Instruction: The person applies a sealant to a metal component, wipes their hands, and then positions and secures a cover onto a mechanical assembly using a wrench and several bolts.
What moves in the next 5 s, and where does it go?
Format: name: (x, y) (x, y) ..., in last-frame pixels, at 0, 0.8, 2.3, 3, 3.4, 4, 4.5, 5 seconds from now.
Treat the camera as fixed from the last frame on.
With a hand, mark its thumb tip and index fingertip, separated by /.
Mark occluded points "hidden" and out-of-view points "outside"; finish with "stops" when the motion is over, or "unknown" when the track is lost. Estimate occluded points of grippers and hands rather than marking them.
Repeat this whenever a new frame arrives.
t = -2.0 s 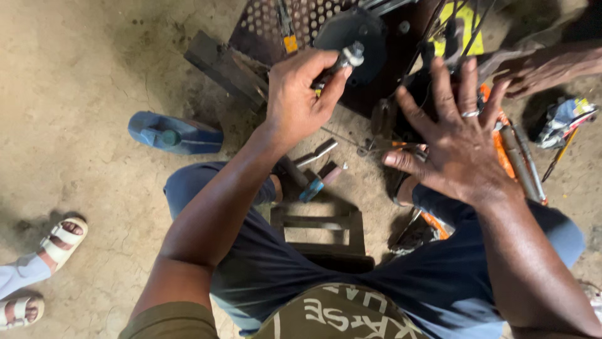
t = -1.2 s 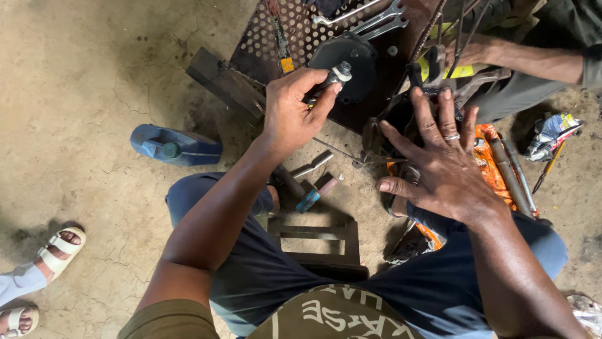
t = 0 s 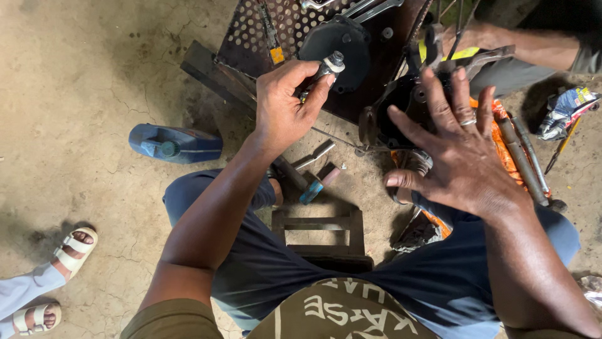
right hand: (388, 184)/(393, 118) (378, 175)/(387, 104) (381, 207)/(380, 141) (402, 223)/(398, 153) (392, 217)/(392, 147) (404, 200)/(443, 140) (369, 183)/(411, 137) (373, 197)/(420, 151)

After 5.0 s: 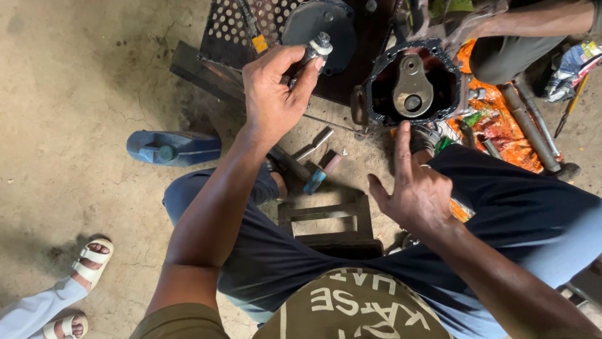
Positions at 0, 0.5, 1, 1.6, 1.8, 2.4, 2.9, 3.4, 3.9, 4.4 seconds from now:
sealant tube: (309, 58) (309, 58) (310, 58) (310, 58) (309, 59) (278, 49) (282, 32) (290, 31) (305, 45) (311, 47)
small tube cap: hidden hidden hidden hidden hidden hidden hidden hidden (333, 14) (331, 33)
left hand: (319, 58)/(312, 54) (318, 59)/(310, 55) (320, 59)/(312, 55) (319, 58)/(310, 55) (319, 59)/(312, 55) (279, 36)/(276, 29) (290, 30)/(289, 27) (298, 35)/(297, 31) (312, 47)/(312, 37) (319, 48)/(316, 42)
right hand: (372, 178)/(412, 124) (366, 173)/(393, 116) (377, 167)/(398, 112) (376, 168)/(415, 113) (373, 182)/(409, 129) (365, 186)/(375, 143) (381, 16)/outside outside (347, 17)/(338, 1) (343, 37)/(336, 18)

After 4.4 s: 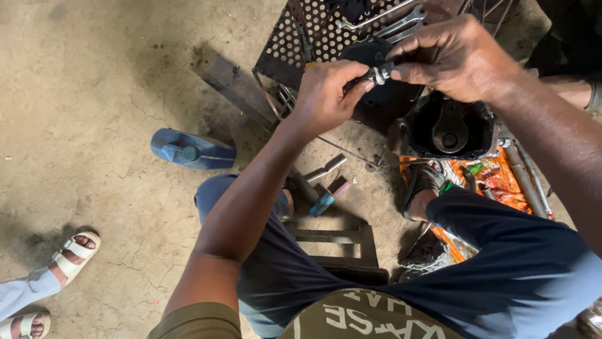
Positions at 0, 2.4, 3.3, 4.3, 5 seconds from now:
sealant tube: (365, 78) hidden hidden hidden (392, 39)
dark cloth rag: (352, 8) (403, 129) (262, 214) (326, 234) (351, 156)
left hand: (373, 80)/(370, 75) (373, 130)/(336, 77) (261, 158)/(252, 140) (286, 167)/(272, 153) unknown
right hand: (398, 76)/(394, 58) (516, 48)/outside (334, 177)/(277, 198) (312, 168)/(301, 158) (325, 228)/(320, 206)

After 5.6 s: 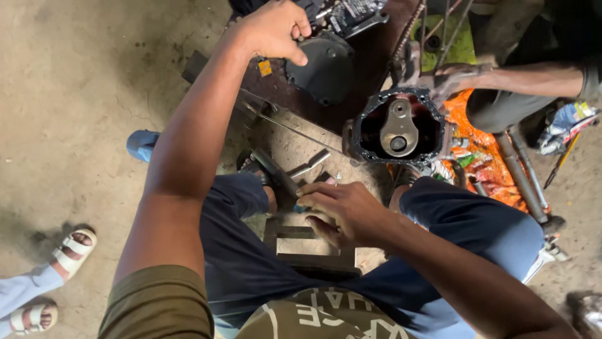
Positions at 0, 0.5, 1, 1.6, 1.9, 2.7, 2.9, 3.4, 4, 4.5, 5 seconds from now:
metal cover plate: (322, 68) (320, 68) (310, 88) (358, 144) (380, 169) (427, 157) (433, 134) (410, 128) (401, 129) (398, 132) (404, 127)
left hand: (303, 59)/(307, 30) (305, 63)/(308, 42) (292, 81)/(290, 66) (324, 133)/(322, 118) (345, 155)/(351, 149) (328, 146)/(329, 135) (322, 127)/(324, 120) (355, 144)/(355, 95) (376, 174)/(380, 87) stops
right hand: (312, 222)/(303, 205) (313, 219)/(305, 203) (328, 194)/(324, 183) (417, 109)/(393, 118) (408, 140)/(393, 143) (457, 153)/(448, 132) (476, 108)/(450, 102) (445, 116)/(417, 98) (432, 120)/(409, 102) (426, 115)/(411, 102) (500, 112)/(497, 100)

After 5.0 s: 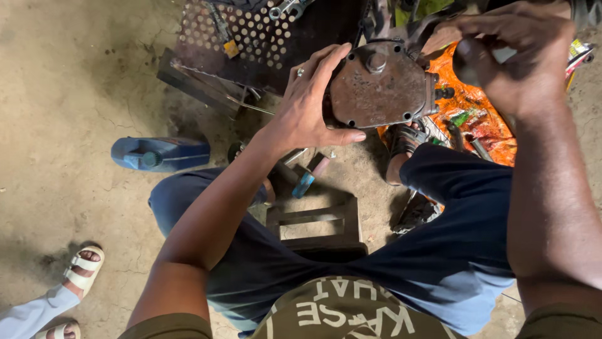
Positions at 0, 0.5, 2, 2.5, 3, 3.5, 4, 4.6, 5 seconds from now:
metal cover plate: (379, 85) (377, 51) (347, 41) (338, 92) stops
left hand: (359, 138)/(345, 45) (360, 135)/(348, 46) (353, 145)/(343, 48) (324, 91)/(311, 27) (310, 50)/(291, 45) (305, 51)/(293, 35) (331, 60)/(333, 46) (358, 71)/(353, 41) (362, 81)/(359, 63)
right hand: (477, 48)/(472, 35) (458, 41)/(458, 31) (446, 50)/(442, 57) (460, 34)/(455, 48) (472, 24)/(481, 20) (482, 41)/(481, 31) outside (382, 39)/(369, 32) (385, 47)/(377, 35)

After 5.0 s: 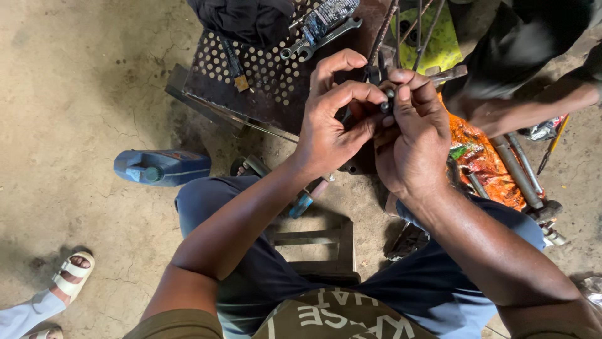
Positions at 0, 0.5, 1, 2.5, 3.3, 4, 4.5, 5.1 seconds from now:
steel bolt: (385, 106) (340, 88) (355, 106) (364, 105) (363, 105) (364, 104) (364, 108) (359, 107)
steel bolt: (390, 93) (410, 107) (401, 104) (399, 104) (404, 104) stops
left hand: (379, 116)/(379, 101) (342, 95)/(340, 78) (349, 111)/(359, 97) (369, 116)/(370, 100) (368, 113)/(366, 97) stops
right hand: (403, 88)/(397, 77) (413, 101)/(413, 92) (408, 107)/(407, 96) (397, 105)/(412, 93) (401, 114)/(408, 92) (402, 117)/(410, 93) (406, 117)/(410, 91) (410, 117)/(410, 96)

